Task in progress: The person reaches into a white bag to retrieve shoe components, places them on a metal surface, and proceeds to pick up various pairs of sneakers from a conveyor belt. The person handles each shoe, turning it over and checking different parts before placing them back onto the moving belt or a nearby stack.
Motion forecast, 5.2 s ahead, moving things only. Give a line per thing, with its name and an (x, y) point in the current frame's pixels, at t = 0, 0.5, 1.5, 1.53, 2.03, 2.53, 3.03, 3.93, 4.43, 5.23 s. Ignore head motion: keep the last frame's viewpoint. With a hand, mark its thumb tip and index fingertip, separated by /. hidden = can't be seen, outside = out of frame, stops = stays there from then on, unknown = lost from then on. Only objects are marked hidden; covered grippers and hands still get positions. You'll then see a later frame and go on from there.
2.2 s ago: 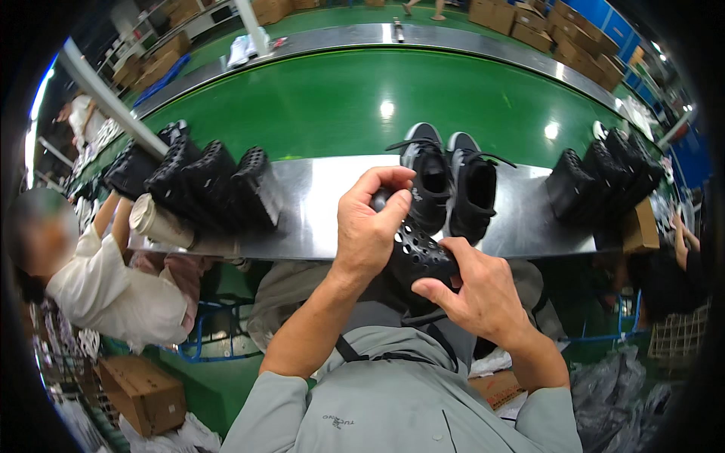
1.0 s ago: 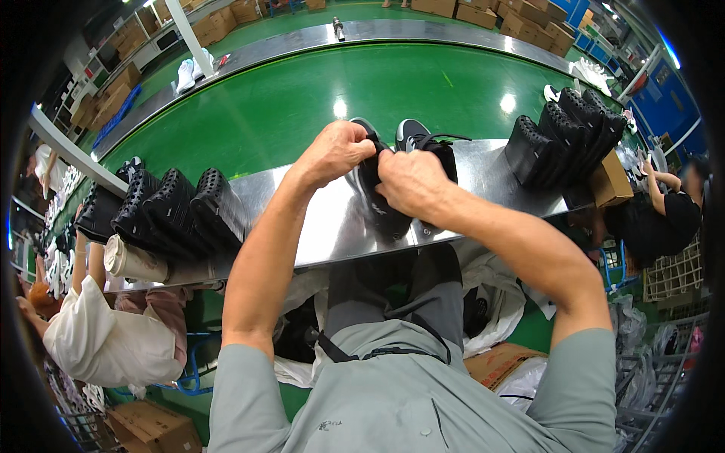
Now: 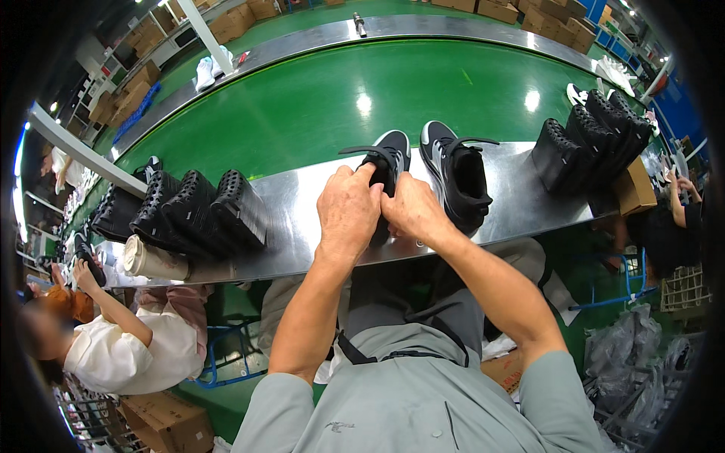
black and grey sneaker: (384, 181) (373, 195) (363, 216) (364, 216) (360, 207) (361, 221) (375, 256) (349, 230) (349, 216) (351, 211)
left hand: (377, 183)/(367, 168) (371, 192)/(354, 201) (353, 224)/(336, 237) (353, 227)/(336, 238) (333, 206)/(339, 192) (323, 240)/(328, 208) (320, 243)/(352, 199) (311, 234)/(320, 203) (336, 229)/(322, 231) (347, 214)/(347, 203)
right hand: (378, 196)/(397, 208) (370, 221)/(382, 217) (376, 229)/(377, 187) (377, 230)/(378, 188) (380, 221)/(379, 176) (389, 236)/(390, 196) (399, 258)/(403, 257) (375, 216)/(382, 209) (350, 223)/(353, 207) (368, 220)/(378, 204)

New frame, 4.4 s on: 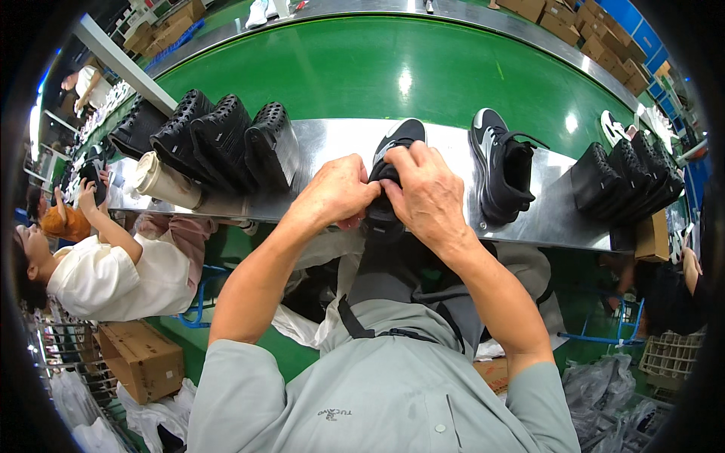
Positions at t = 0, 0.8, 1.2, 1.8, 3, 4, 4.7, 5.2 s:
black and grey sneaker: (391, 176) (394, 171) (399, 169) (389, 160) stops
black and grey sneaker: (502, 168) (502, 168) (502, 168) (502, 168) (487, 159) (488, 164) stops
left hand: (372, 186)/(356, 185) (389, 174)/(393, 162) (391, 183)/(388, 163) (416, 199)/(420, 169) (476, 159)/(456, 158) (482, 160)/(458, 156) (477, 159)/(453, 158) (472, 163)/(455, 163)
right hand: (390, 183)/(398, 167) (407, 185)/(421, 172) (405, 185)/(422, 178) (537, 176)/(545, 175) (465, 172)/(471, 179) (507, 169)/(503, 178) (484, 180)/(480, 190) (480, 183)/(478, 188)

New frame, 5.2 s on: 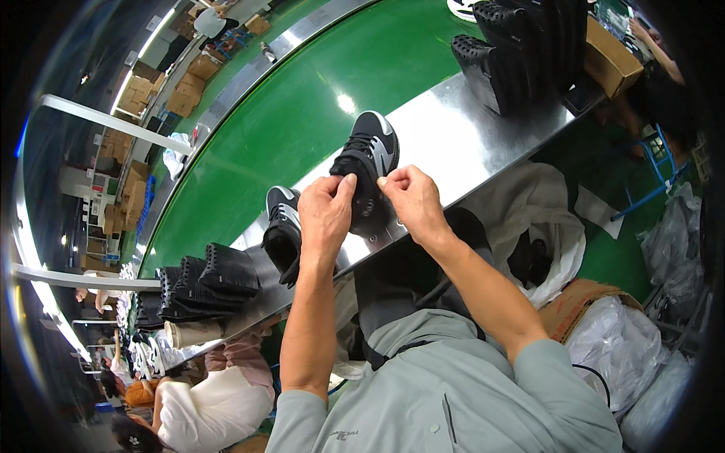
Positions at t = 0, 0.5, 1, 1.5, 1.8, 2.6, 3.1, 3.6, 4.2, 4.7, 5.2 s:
black and grey sneaker: (284, 232) (284, 232) (284, 232) (284, 232) (284, 232) (284, 232) (277, 238) (296, 216) (277, 203) (234, 184) (233, 194)
black and grey sneaker: (366, 168) (372, 179) (368, 182) (367, 179) (344, 175) (347, 203) (324, 209) (320, 183) (300, 161) (253, 154) (253, 178)
left hand: (351, 179)/(346, 186) (362, 194)/(346, 185) (358, 185)/(349, 176) (373, 215)/(353, 199) (374, 228)/(331, 185) (362, 220)/(350, 210) (318, 265)/(291, 254) (333, 250)/(301, 220) (306, 253)/(299, 251) (303, 260)/(302, 256) (306, 284)/(304, 275)
right hand: (381, 181)/(386, 185) (380, 173)/(380, 163) (389, 186)/(400, 170) (393, 181)/(398, 176) (410, 202)/(395, 182) (397, 211)/(390, 195) (344, 194)/(347, 183) (346, 231)/(340, 199) (311, 208)/(317, 183) (257, 196)/(259, 175) (386, 167)/(395, 134)

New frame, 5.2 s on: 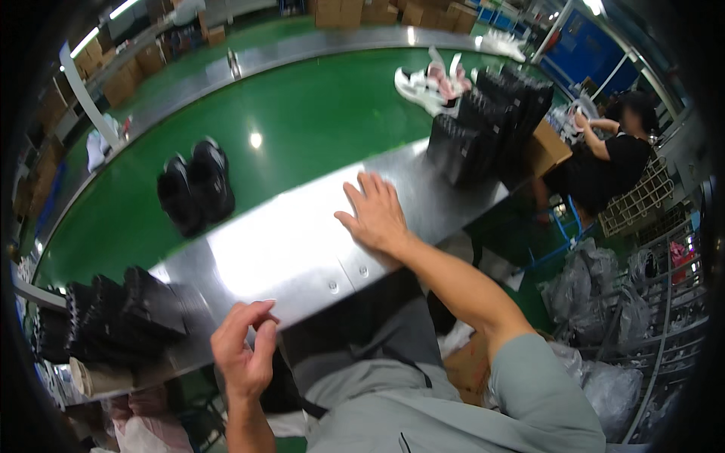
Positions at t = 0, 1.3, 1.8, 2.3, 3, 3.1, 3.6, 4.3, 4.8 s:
left hand: (267, 334)/(268, 323) (255, 307)/(242, 294) (251, 306)/(241, 290) (254, 302)/(246, 286) (256, 301)/(247, 284) (257, 301)/(248, 283) (258, 301)/(249, 283) (340, 342)/(336, 334) (375, 372)/(375, 364)
right hand: (332, 216)/(345, 185) (323, 209)/(336, 180) (322, 208)/(336, 184) (341, 194)/(344, 176) (338, 196)/(345, 170) (339, 196)/(347, 170) (341, 195)/(349, 169) (355, 189)/(361, 164) (353, 178)/(359, 154)

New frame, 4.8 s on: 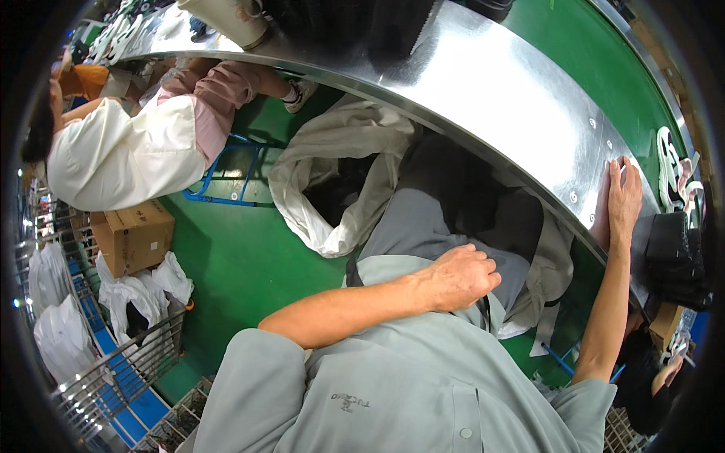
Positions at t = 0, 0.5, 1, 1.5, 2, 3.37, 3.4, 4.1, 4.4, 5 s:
white, black and pink sneaker: (667, 168) (667, 168) (667, 168) (667, 168) (667, 168) (667, 168) (667, 168) (667, 168) (648, 151) (623, 104)
white, black and pink sneaker: (687, 179) (687, 179) (687, 179) (687, 179) (687, 179) (687, 179) (687, 179) (687, 179) (670, 178) (659, 144)
left hand: (477, 287)/(484, 282) (472, 289)/(485, 282) (545, 150)/(556, 110) (537, 152)/(543, 112) (542, 154)/(547, 116) (485, 147)/(524, 118) (484, 147)/(524, 119) (489, 162)/(523, 133) (490, 165)/(523, 138) (585, 109)/(578, 75)
right hand: (615, 164)/(626, 158) (612, 163)/(624, 157) (591, 162)/(609, 156) (588, 163)/(607, 159) (590, 165)/(608, 161) (571, 157)/(589, 155) (571, 157)/(589, 155) (644, 164)/(647, 161) (647, 177)/(645, 177) (629, 138)/(627, 136)

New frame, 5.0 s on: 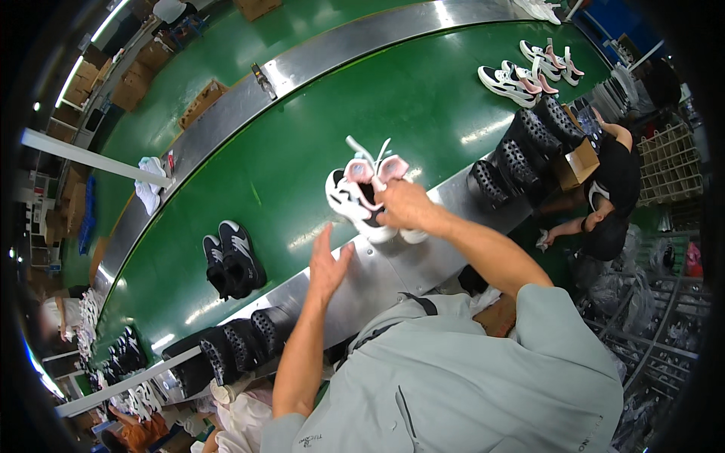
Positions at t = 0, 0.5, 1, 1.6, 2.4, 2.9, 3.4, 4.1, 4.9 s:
white, black and pink sneaker: (358, 206) (336, 282) (330, 275) stops
white, black and pink sneaker: (397, 193) (362, 242) (368, 240) (370, 240) (389, 236) (395, 228) (394, 223) (342, 264) (342, 264)
black perforated shoe insert: hidden hidden (559, 121) (403, 259) (408, 252) (408, 239) hidden hidden hidden
left hand: (352, 248)/(330, 225) (331, 269)/(309, 230) (353, 235)/(342, 238) (359, 228)/(355, 232) (387, 227)/(384, 231) (405, 256)/(373, 216) (404, 259)/(390, 259) (252, 354)/(243, 353) (329, 324)/(301, 309)
right hand: (383, 216)/(384, 206) (467, 212)/(476, 202) (534, 146)/(555, 143) (427, 263)/(449, 258) (417, 256)/(440, 257) (419, 251)/(425, 231) (408, 231)/(415, 226) (407, 255)/(422, 247) (321, 287)/(316, 287)

